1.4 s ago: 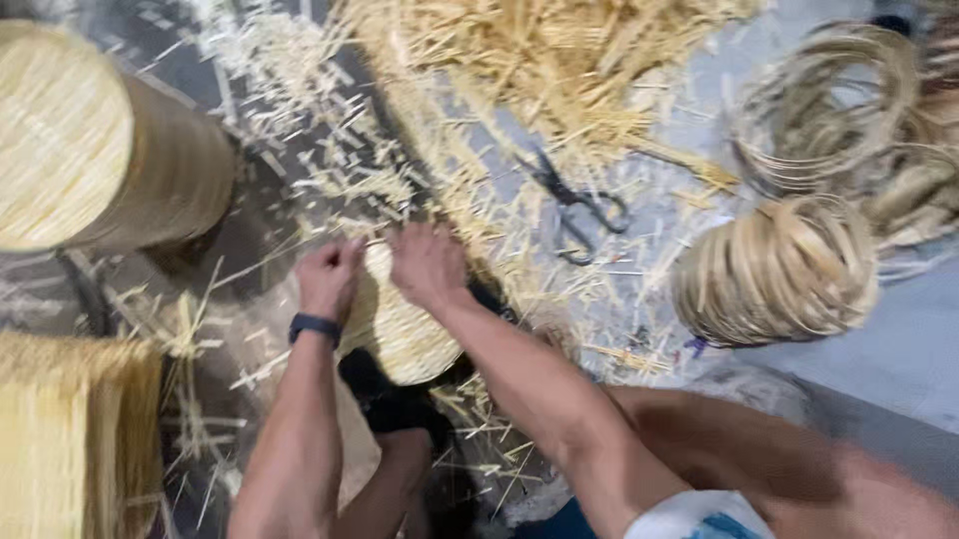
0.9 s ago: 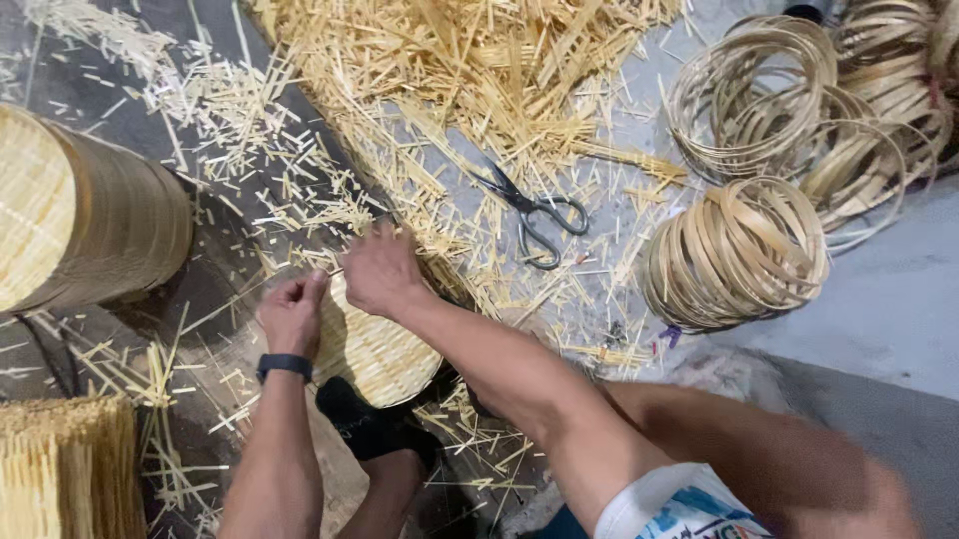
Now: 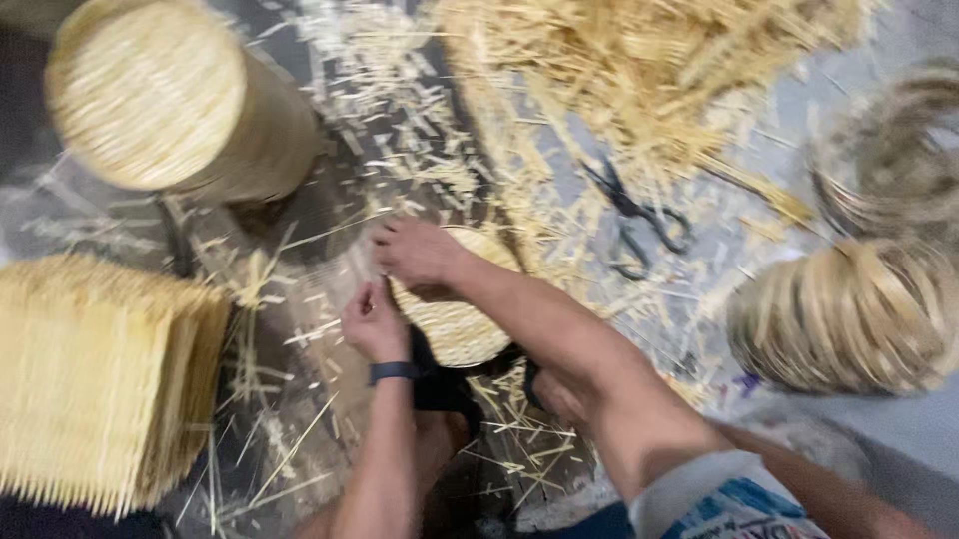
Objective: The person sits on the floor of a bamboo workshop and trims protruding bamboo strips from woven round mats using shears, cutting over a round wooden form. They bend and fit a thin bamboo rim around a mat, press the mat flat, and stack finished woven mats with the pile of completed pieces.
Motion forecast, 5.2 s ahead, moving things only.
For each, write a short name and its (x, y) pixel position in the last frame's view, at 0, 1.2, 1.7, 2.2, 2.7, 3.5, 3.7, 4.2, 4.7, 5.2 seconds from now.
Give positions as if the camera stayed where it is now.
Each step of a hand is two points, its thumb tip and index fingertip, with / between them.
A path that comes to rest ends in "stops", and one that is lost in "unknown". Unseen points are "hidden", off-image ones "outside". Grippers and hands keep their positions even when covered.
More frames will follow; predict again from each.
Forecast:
round woven bamboo mat with rim: (457, 296) (489, 248) (452, 299) (480, 296) (475, 296) (477, 280) (472, 279) (474, 288) (496, 296) (490, 296)
large metal shears: (629, 211) (629, 211) (625, 205) (630, 263) (577, 278) (563, 287) (592, 259) (568, 280) (580, 263) (573, 250)
left hand: (379, 284)/(375, 292) (455, 286)/(462, 269) (462, 335)/(421, 295) (521, 328)/(488, 255) (515, 315)/(466, 258) (519, 297)/(473, 238) (508, 312)/(482, 243) (498, 319)/(492, 252) (525, 315)/(502, 253) (502, 330)/(513, 268)
right hand: (389, 270)/(391, 248) (679, 234)/(697, 221) (634, 251)/(650, 215) (617, 298)/(626, 307) (563, 304)/(580, 325) (552, 293)/(570, 314) (572, 277)/(593, 298) (558, 297)/(573, 308) (600, 281)/(619, 264) (590, 260)/(604, 242)

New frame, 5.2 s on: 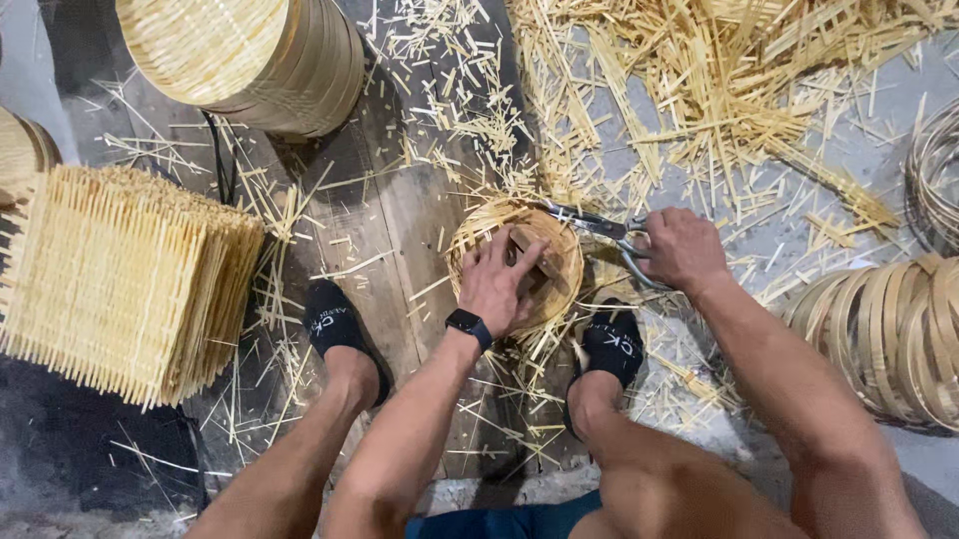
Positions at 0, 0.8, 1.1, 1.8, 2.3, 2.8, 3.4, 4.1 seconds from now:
large metal shears: (611, 231) (599, 222) (601, 225) (597, 226) (604, 232) (580, 220) (596, 218) (663, 182)
left hand: (524, 303)/(544, 241) (542, 304)/(543, 247) (527, 321)/(548, 269) (541, 289)/(504, 225) (515, 315)/(536, 246) (551, 287)/(523, 229) (520, 317)/(544, 256) (510, 241)/(499, 218)
right hand: (629, 244)/(647, 227) (621, 242)/(642, 224) (621, 235)/(635, 221) (628, 250)/(639, 225) (612, 241)/(630, 220) (609, 237)/(636, 213) (620, 229)/(638, 212) (651, 218)/(699, 202)

